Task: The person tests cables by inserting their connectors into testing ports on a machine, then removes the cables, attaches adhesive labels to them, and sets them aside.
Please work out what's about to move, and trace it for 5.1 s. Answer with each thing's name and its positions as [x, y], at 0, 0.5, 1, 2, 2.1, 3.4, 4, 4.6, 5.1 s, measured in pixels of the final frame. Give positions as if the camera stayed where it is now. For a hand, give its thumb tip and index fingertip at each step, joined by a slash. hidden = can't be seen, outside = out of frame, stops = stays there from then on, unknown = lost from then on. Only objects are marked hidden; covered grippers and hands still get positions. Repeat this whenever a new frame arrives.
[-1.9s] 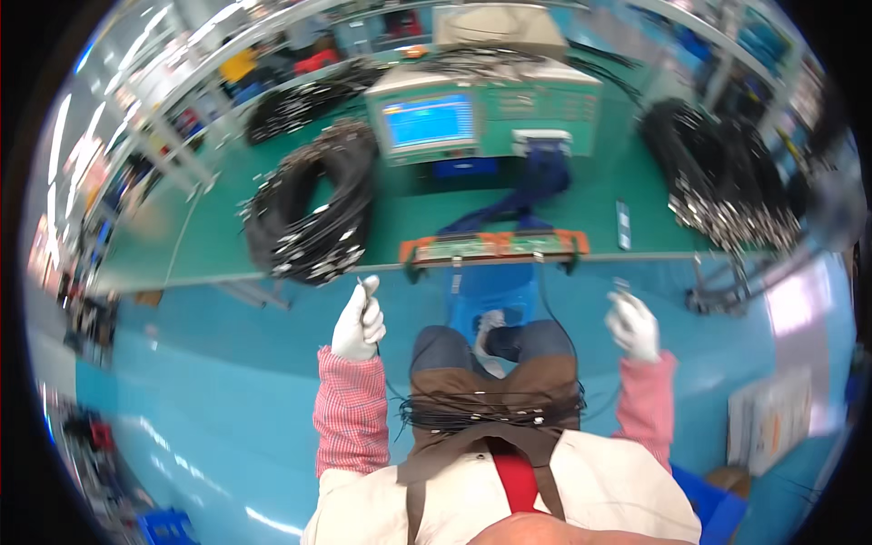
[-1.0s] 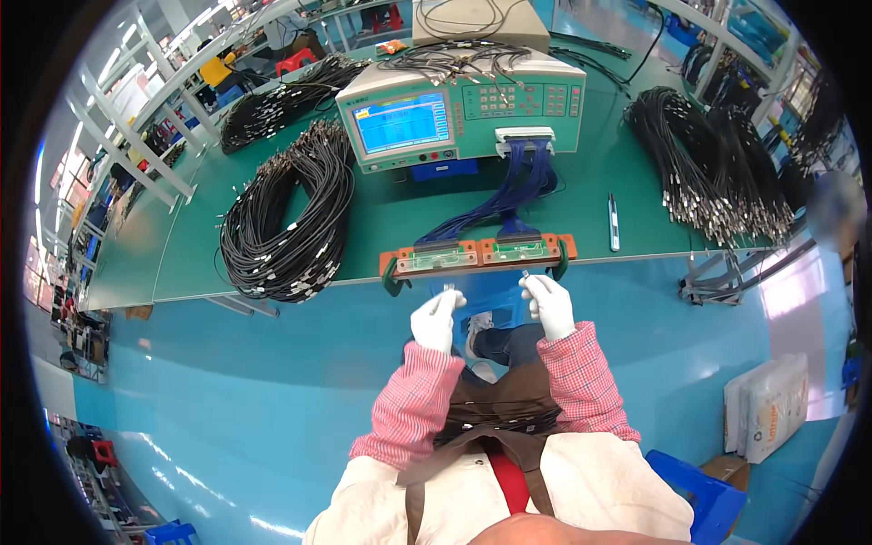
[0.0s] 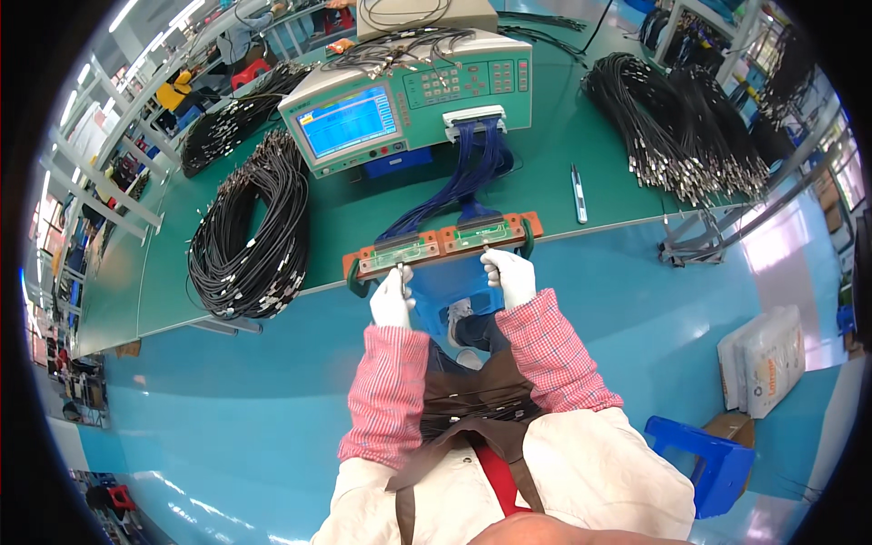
black cable with metal connectors: [470, 392] [448, 402] [459, 424] [459, 424] [459, 424] [468, 404] [476, 412] hidden hidden
black cable with metal connectors: hidden hidden hidden [412, 382] [435, 380] [470, 407] [477, 398] [471, 399] [447, 399]
left hand: [395, 271]/[406, 271] [362, 366]/[341, 357] [223, 260]/[227, 247] [221, 296]/[239, 271] [219, 273]/[240, 250] [378, 267]/[394, 266] [401, 272]/[413, 270] [397, 263]/[407, 264] [371, 359]/[372, 356]
right hand: [491, 253]/[486, 261] [483, 241]/[480, 248] [595, 306]/[594, 305] [552, 305]/[527, 272] [629, 302]/[602, 273] [489, 239]/[479, 248] [488, 262]/[479, 270] [486, 258]/[481, 266] [486, 251]/[480, 260]

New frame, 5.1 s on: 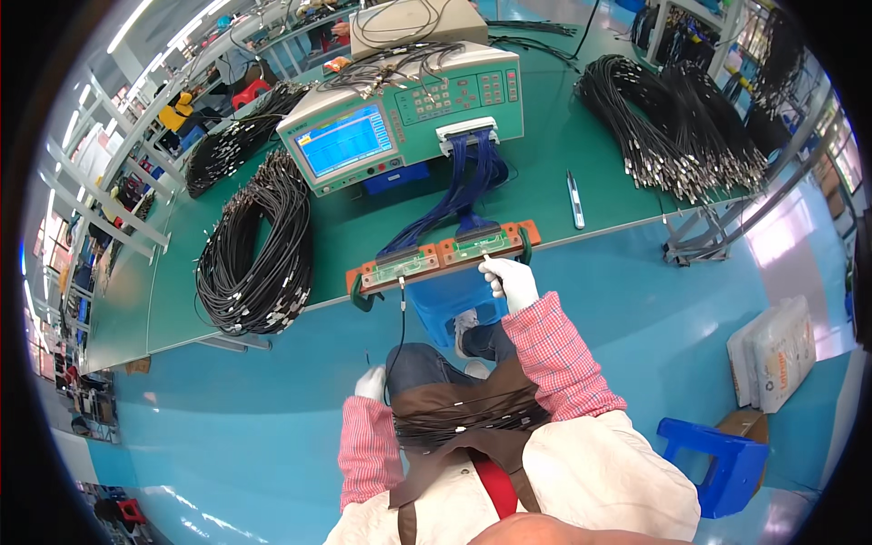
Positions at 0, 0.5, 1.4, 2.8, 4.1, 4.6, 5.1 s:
black cable with metal connectors: [456, 409] [460, 411] [479, 411] stops
black cable with metal connectors: hidden hidden [260, 244] [392, 360] [493, 424] [471, 404] [482, 426]
left hand: [382, 371]/[383, 368] [384, 368]/[385, 362] [241, 285]/[243, 269] [207, 299]/[220, 278] [368, 302]/[382, 306] [293, 281]/[311, 273] [312, 313]/[321, 315]
right hand: [490, 263]/[484, 272] [492, 256]/[491, 257] [582, 290]/[580, 283] [651, 283]/[637, 256] [540, 249]/[529, 255] [632, 173]/[609, 172] [637, 175]/[612, 179]

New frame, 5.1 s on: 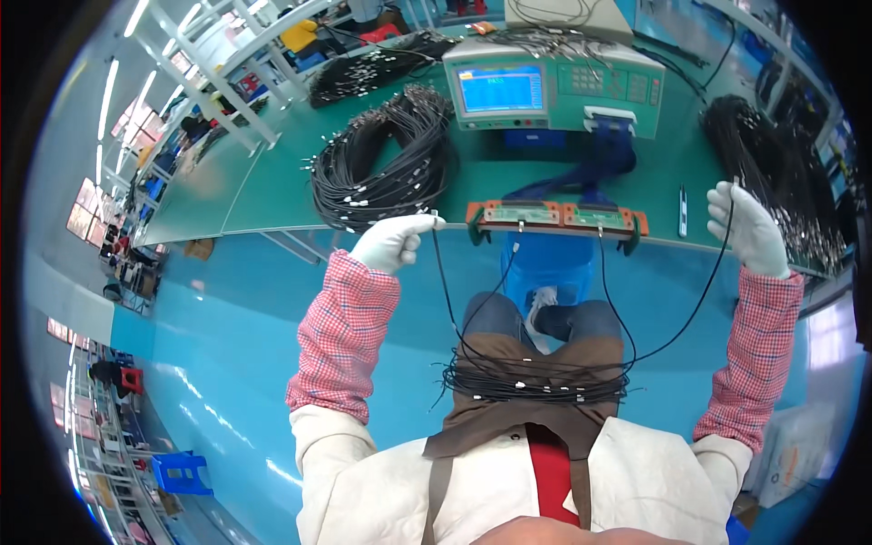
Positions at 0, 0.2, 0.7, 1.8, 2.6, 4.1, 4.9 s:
black cable with metal connectors: [559, 372] [559, 372] [535, 354] [501, 337] [481, 372] [397, 290] [309, 155]
left hand: [430, 220]/[436, 226] [423, 223]/[431, 225] [400, 189]/[406, 180] [402, 171]/[422, 165] [424, 197]/[432, 204] [277, 230]/[292, 227] [298, 210]/[292, 205]
right hand: [741, 191]/[720, 188] [730, 187]/[711, 187] [703, 175]/[690, 175] [520, 77]/[516, 81] [477, 234]/[462, 220] [505, 207]/[509, 177] [533, 287]/[532, 282]

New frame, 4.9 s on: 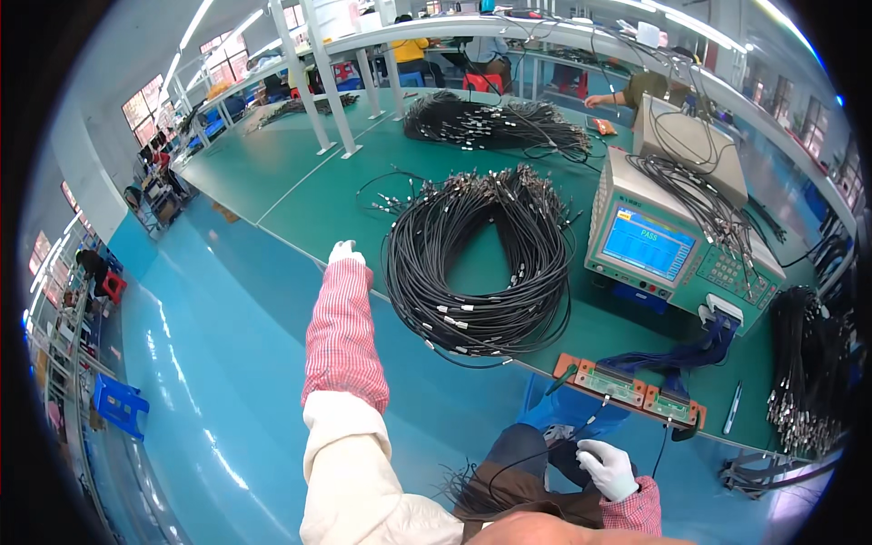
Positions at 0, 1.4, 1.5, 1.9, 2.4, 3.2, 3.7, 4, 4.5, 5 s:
black cable with metal connectors: hidden [535, 394] [547, 431] [605, 467] [548, 536] outside [582, 523] [577, 522] [582, 527] [567, 524]
left hand: [356, 252]/[351, 240] [455, 300]/[476, 300] [439, 284]/[462, 284] [397, 287]/[416, 278] [411, 364]/[431, 368] [587, 378]/[592, 385] [590, 407]/[595, 411] [589, 398]/[592, 400] [587, 394]/[591, 394] [581, 384]/[584, 390]
right hand: [585, 454]/[583, 447] [590, 386]/[583, 407] [616, 457]/[608, 466] [776, 511]/[777, 496] outside/[738, 533] [659, 407]/[649, 411] [658, 416]/[646, 421] [649, 434]/[638, 439] [661, 441]/[647, 442] [650, 424]/[645, 426]

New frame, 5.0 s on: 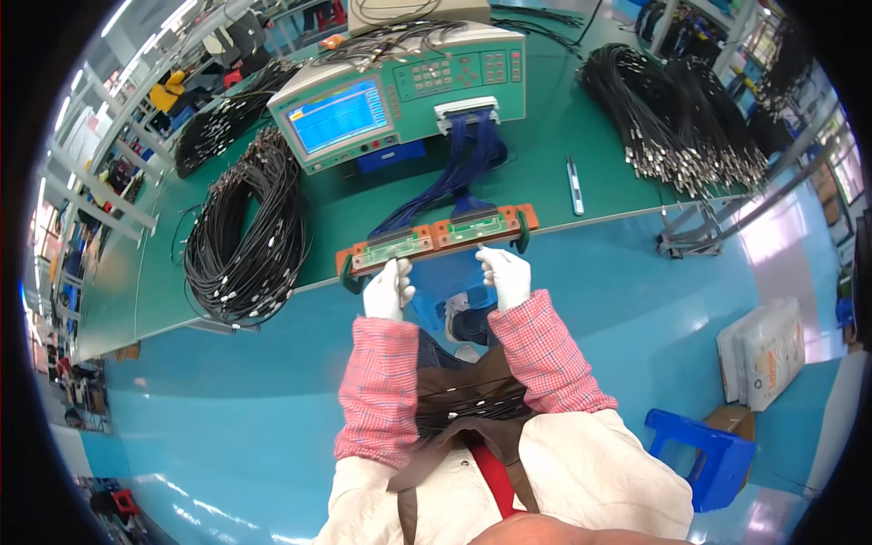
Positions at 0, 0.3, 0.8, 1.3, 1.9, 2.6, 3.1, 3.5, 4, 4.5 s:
black cable with metal connectors: [466, 392] [449, 404] [449, 401] [481, 407] stops
black cable with metal connectors: hidden hidden hidden hidden [225, 275] [309, 443] [469, 374] [512, 454] [476, 408] [474, 427]
left hand: [391, 262]/[404, 265] [352, 326]/[348, 315] [340, 415]/[338, 416] [244, 282]/[234, 270] [184, 233]/[195, 230] [207, 303]/[215, 285] [218, 330]/[221, 308] [241, 344]/[241, 319] [291, 295]/[295, 292] [379, 270]/[379, 269]
right hand: [482, 253]/[482, 258] [485, 245]/[483, 250] [488, 236]/[486, 240] [642, 298]/[644, 289] [513, 252]/[495, 256] [628, 287]/[599, 255] [652, 233]/[653, 212] [677, 223]/[665, 201] [602, 220]/[587, 222] [504, 243]/[507, 238]

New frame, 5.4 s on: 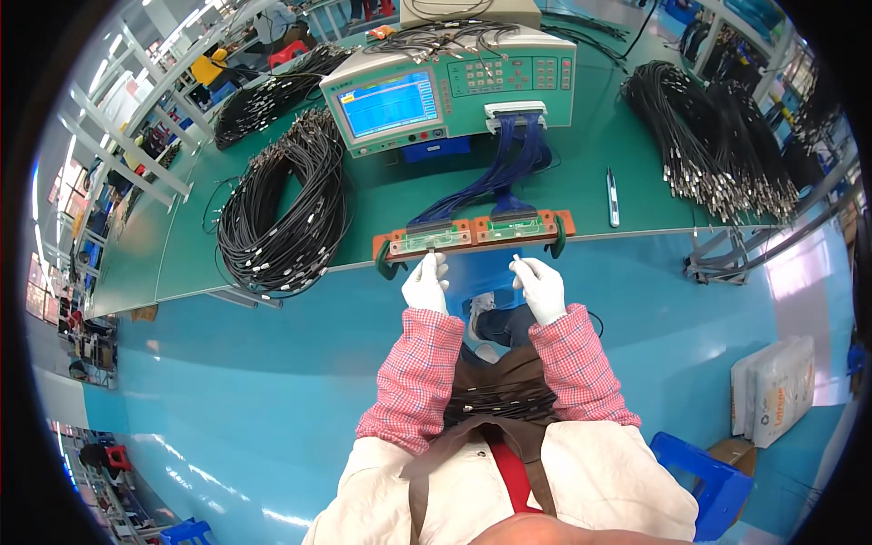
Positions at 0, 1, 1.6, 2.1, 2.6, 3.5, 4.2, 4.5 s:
black cable with metal connectors: [497, 398] [480, 404] hidden hidden hidden hidden hidden hidden
black cable with metal connectors: hidden hidden hidden [289, 223] [326, 251] [341, 242] [384, 288] [384, 288]
left hand: [429, 256]/[436, 254] [359, 355]/[363, 349] [351, 364]/[346, 354] [264, 243]/[264, 234] [267, 284]/[273, 273] [283, 297]/[289, 287] [424, 343]/[402, 322] [431, 351]/[440, 357]
right hand: [517, 266]/[513, 270] [521, 244]/[516, 250] [588, 326]/[604, 312] [609, 366]/[620, 369] [572, 285]/[567, 285] [592, 342]/[586, 345] [564, 319]/[574, 302] [582, 319]/[586, 314]

